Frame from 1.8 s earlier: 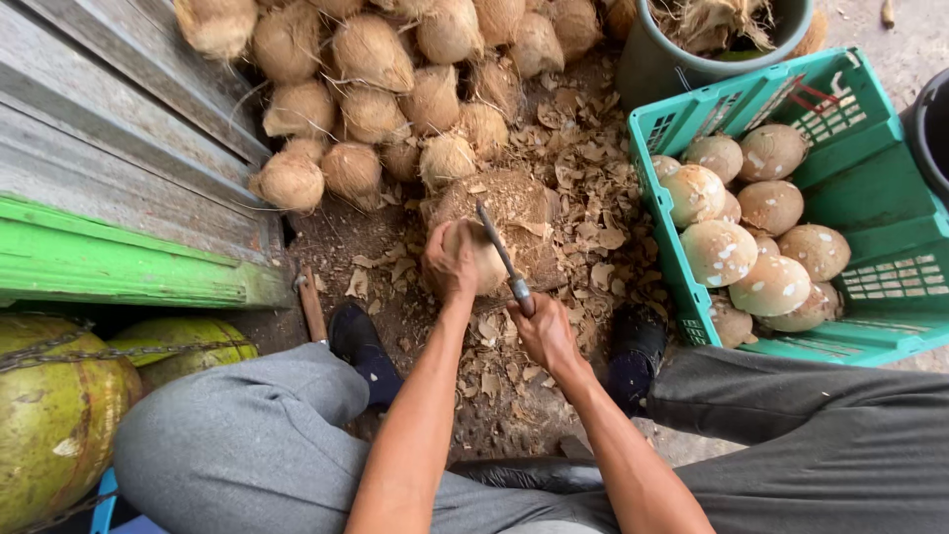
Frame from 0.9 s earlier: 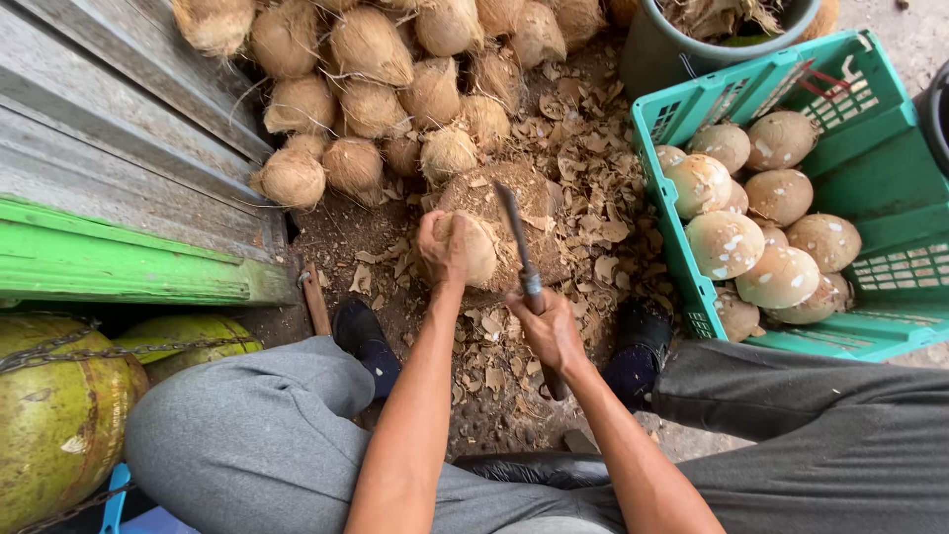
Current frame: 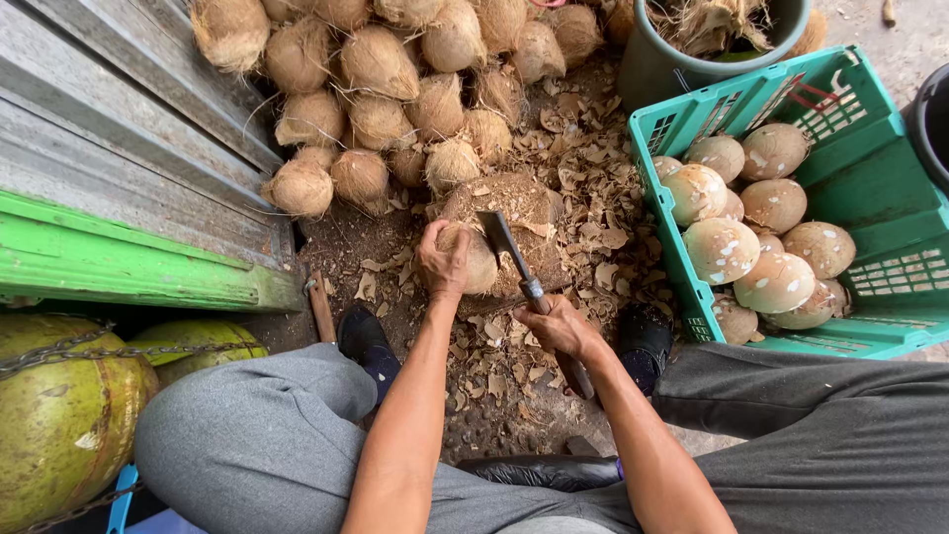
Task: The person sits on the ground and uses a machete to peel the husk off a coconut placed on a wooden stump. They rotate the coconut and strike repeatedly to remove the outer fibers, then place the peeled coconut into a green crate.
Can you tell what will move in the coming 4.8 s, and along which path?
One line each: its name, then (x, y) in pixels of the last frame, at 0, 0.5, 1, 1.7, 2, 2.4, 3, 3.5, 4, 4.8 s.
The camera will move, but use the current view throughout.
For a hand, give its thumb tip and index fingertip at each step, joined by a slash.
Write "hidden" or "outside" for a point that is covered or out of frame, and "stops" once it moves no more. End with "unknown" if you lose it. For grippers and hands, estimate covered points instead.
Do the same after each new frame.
machete with wooden handle: (532, 291) (518, 294) (530, 289) (580, 261) (533, 286) (541, 286) (543, 274) (546, 264) (515, 287) (524, 286)
loose piece of coconut husk: hidden (501, 232) (496, 233) (569, 156) (554, 154) stops
left hand: (462, 229)/(450, 226) (453, 225)/(444, 227) (451, 233)/(422, 225) (481, 252)/(439, 221) (465, 241)/(443, 220) (485, 250)/(458, 227) (460, 226)/(458, 235) (458, 228)/(459, 236) (458, 228)/(455, 236) (478, 233)/(456, 229)
right hand: (515, 313)/(535, 324) (516, 317)/(520, 327) (517, 309)/(534, 323) (559, 270)/(563, 287) (519, 298)/(531, 307) (524, 299)/(533, 307) (521, 289)/(536, 313) (518, 285)/(532, 311) (505, 300)/(511, 319) (512, 302)/(530, 321)

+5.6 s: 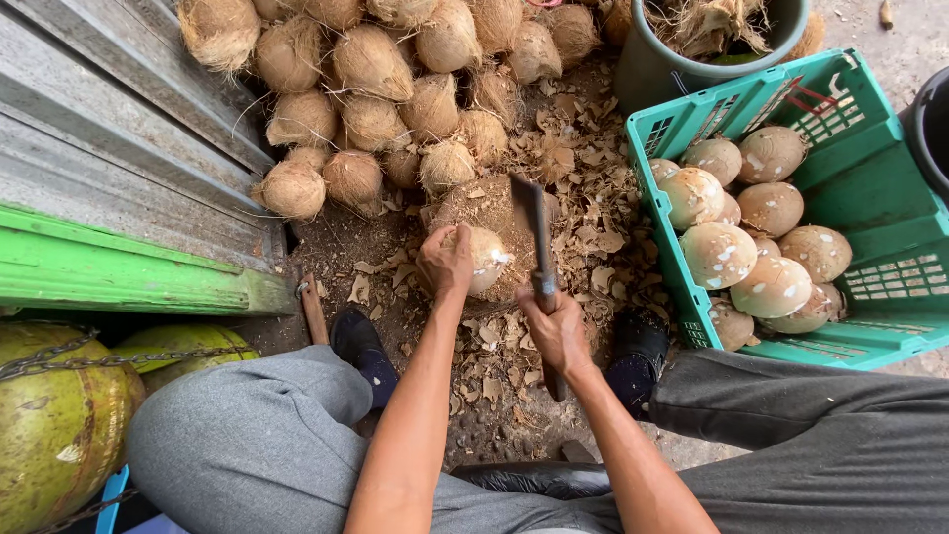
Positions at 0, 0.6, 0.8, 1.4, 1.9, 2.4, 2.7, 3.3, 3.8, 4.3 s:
pale dehusked coconut: (472, 260) (471, 261) (469, 263) (467, 251) (467, 260) (466, 260) (471, 263) (473, 286) (465, 268) (471, 265)
machete with wooden handle: (543, 282) (532, 280) (530, 287) (528, 276) (529, 290) (530, 283) (525, 289) (546, 294) (519, 291) (531, 286)
left hand: (463, 225)/(457, 233) (461, 223)/(460, 231) (469, 226)/(457, 232) (482, 241)/(468, 239) (461, 232)/(456, 233) (460, 230)/(456, 237) (463, 225)/(459, 234) (462, 234)/(464, 251) (462, 237)/(460, 247) (466, 236)/(459, 242)

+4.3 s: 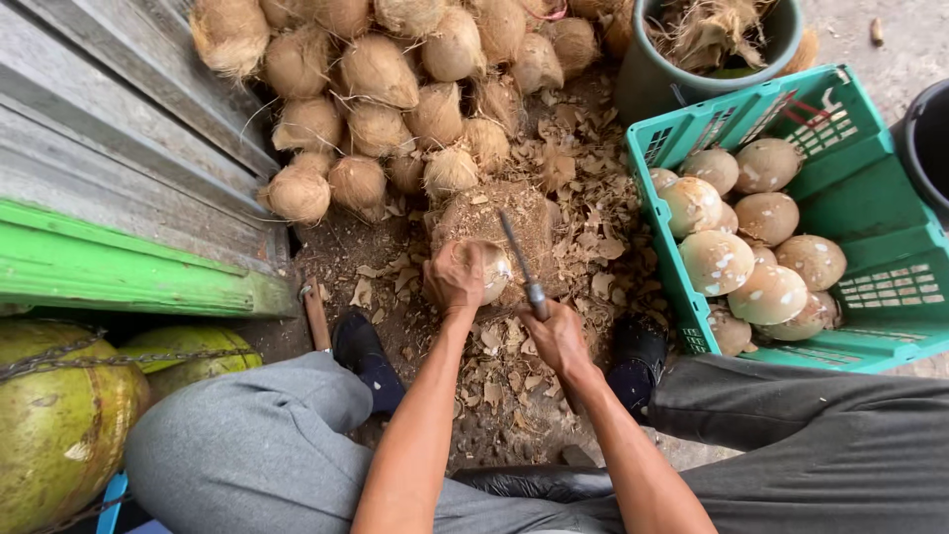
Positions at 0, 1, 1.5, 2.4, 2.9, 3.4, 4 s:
machete with wooden handle: (534, 292) (543, 298) (556, 282) (541, 290) (537, 289) (534, 279) (518, 292)
right hand: (521, 310)/(527, 332) (527, 309)/(541, 325) (534, 297)/(549, 327) (525, 296)/(538, 319) (526, 303)/(536, 321) (523, 293)/(538, 318) (519, 314)/(524, 330)

